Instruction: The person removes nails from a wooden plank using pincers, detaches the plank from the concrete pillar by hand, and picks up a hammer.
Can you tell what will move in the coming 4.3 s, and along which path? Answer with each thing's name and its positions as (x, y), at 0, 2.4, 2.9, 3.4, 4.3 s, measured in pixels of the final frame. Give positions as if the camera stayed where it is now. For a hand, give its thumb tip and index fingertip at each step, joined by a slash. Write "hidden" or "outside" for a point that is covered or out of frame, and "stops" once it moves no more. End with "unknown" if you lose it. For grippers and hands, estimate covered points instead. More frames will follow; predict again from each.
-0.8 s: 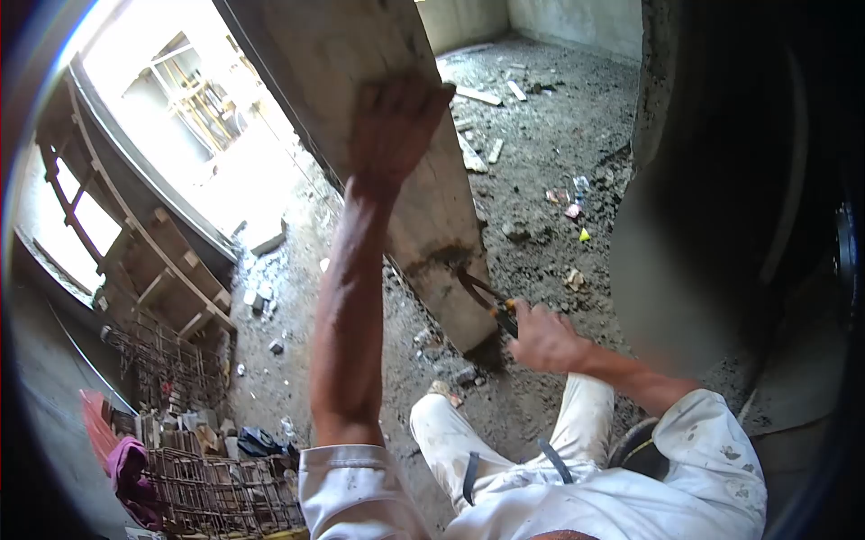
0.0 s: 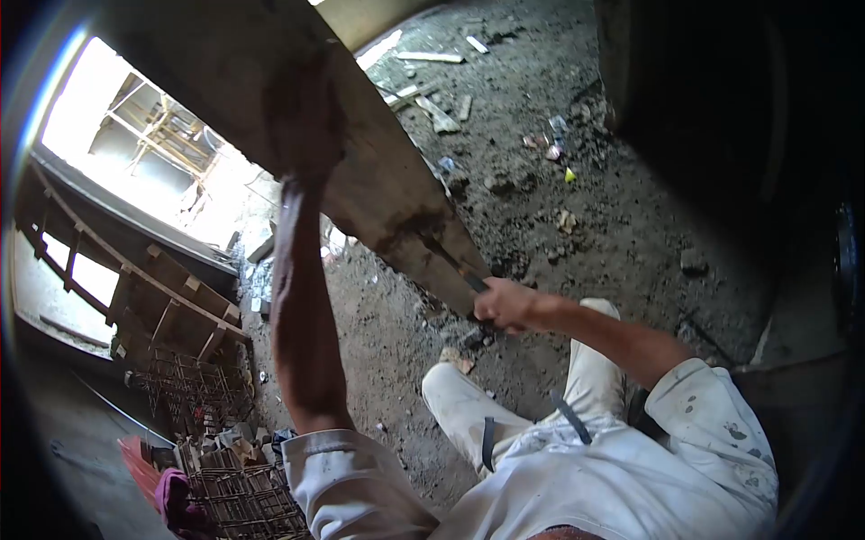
pincers with black and yellow handles: (459, 267) hidden (592, 345) (560, 369) (503, 399)

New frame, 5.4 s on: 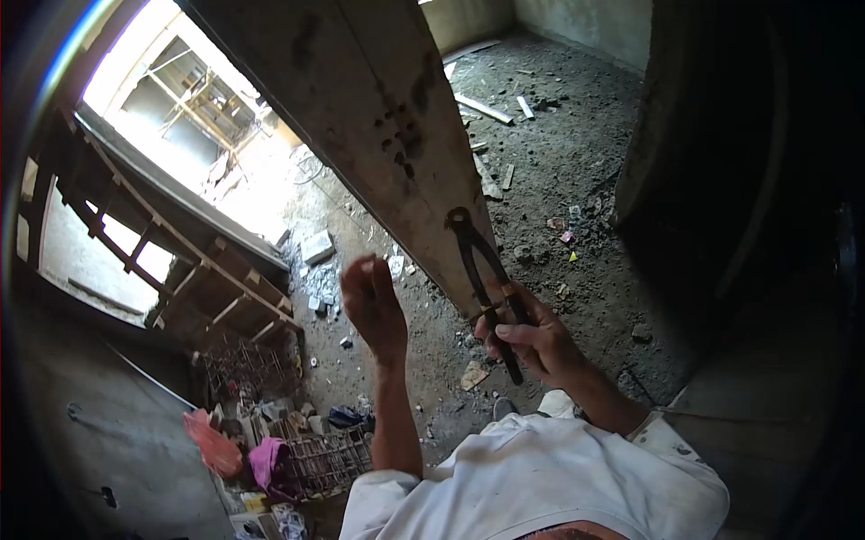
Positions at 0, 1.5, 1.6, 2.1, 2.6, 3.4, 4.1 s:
pincers with black and yellow handles: (492, 288) (434, 219) (436, 215) (438, 214) (434, 218) (436, 180) (422, 211)
left hand: (368, 259)/(368, 253) (384, 36)/(387, 28) (390, 31)/(389, 23) (390, 31)/(388, 25) (409, 56)/(396, 30) (410, 66)/(396, 23) (402, 60)/(387, 29)
right hand: (503, 328)/(492, 283) (434, 252)/(448, 202) (434, 247)/(449, 197) (443, 244)/(448, 192) (451, 261)/(458, 254) (518, 218)/(476, 151) (482, 280)/(488, 260)

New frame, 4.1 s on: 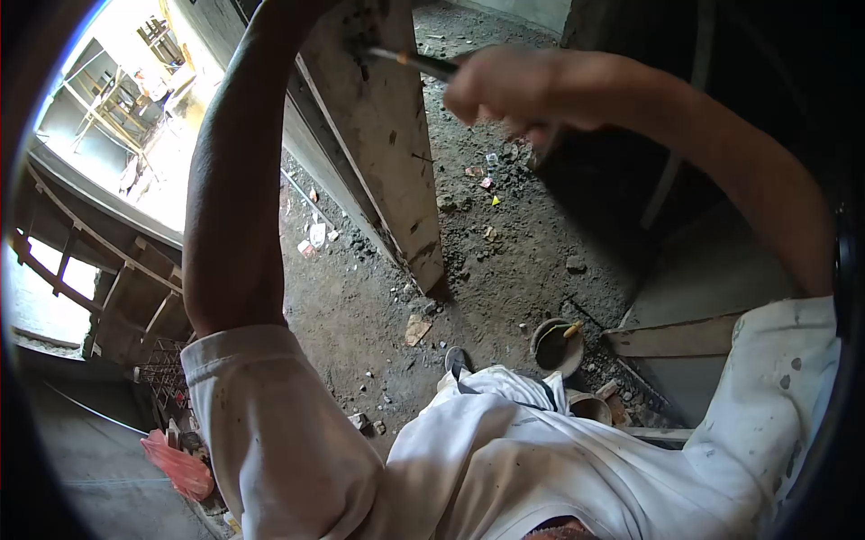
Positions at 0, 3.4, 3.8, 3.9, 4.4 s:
pincers with black and yellow handles: (412, 61) hidden (579, 245) (642, 300) (560, 308)
metal nail: hidden hidden (443, 211) (546, 251) hidden

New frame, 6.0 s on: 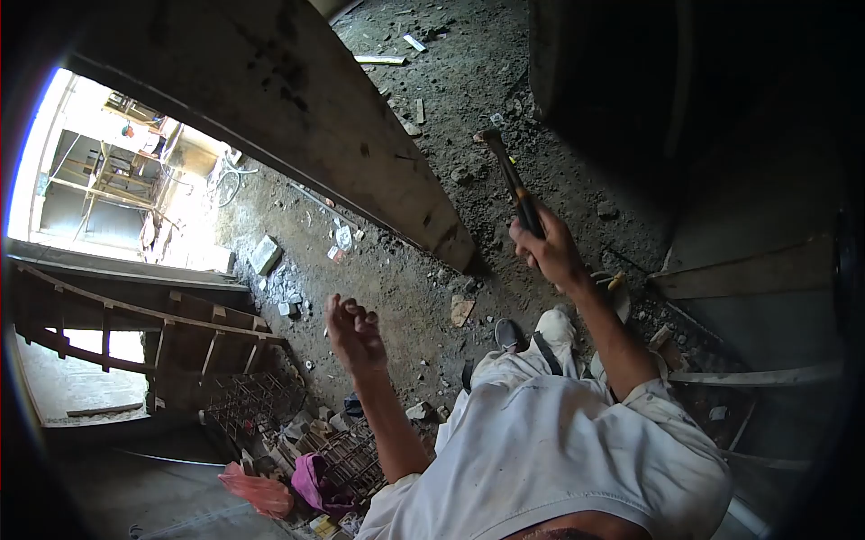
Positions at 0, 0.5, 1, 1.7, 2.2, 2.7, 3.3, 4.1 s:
pincers with black and yellow handles: (518, 188) (446, 150) (430, 134) (432, 134) (432, 149) (455, 129) (433, 148) (441, 134)
long wooden plank: (277, 84) (277, 84) (283, 87) (268, 81) (300, 105) (292, 113) (251, 118) (258, 88)
left hand: (330, 299)/(336, 292) (261, 218)/(275, 217) (281, 152)/(255, 173) (272, 154)/(261, 169) (268, 159)/(266, 181) (261, 165)/(257, 182) (257, 188)/(245, 198) (318, 187)/(316, 191)
right hand: (513, 226)/(513, 195) (450, 155)/(447, 129) (458, 157)/(437, 128) (455, 160)/(435, 123) (465, 173)/(441, 141) (463, 159)/(450, 125) (460, 170)/(438, 143) (458, 162)/(437, 134)

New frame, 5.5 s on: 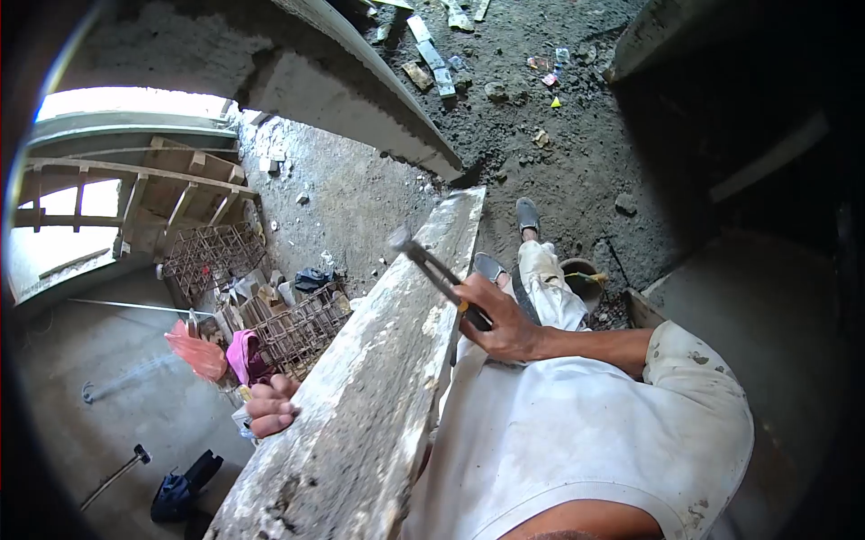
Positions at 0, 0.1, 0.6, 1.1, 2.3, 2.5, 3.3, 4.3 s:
pincers with black and yellow handles: (446, 286) (429, 314) (438, 299) (400, 307) (478, 135) (402, 128) (396, 173) hidden
long wooden plank: (354, 398) (335, 407) (275, 445) (265, 454) (245, 434) (251, 431) (250, 415) (218, 313)
left hand: (287, 421)/(284, 413) (264, 431)/(262, 428) (247, 425)/(247, 414) (245, 430)/(247, 412) (214, 420)/(217, 402) (217, 415)/(221, 396) (234, 398)/(241, 377) (211, 312)/(222, 288)
right hand: (462, 316)/(447, 283) (451, 343)/(429, 308) (466, 318)/(436, 285) (432, 324)/(399, 301) (475, 200)/(485, 129) (410, 193)/(410, 88) (402, 235)/(397, 148) (586, 287)/(589, 288)

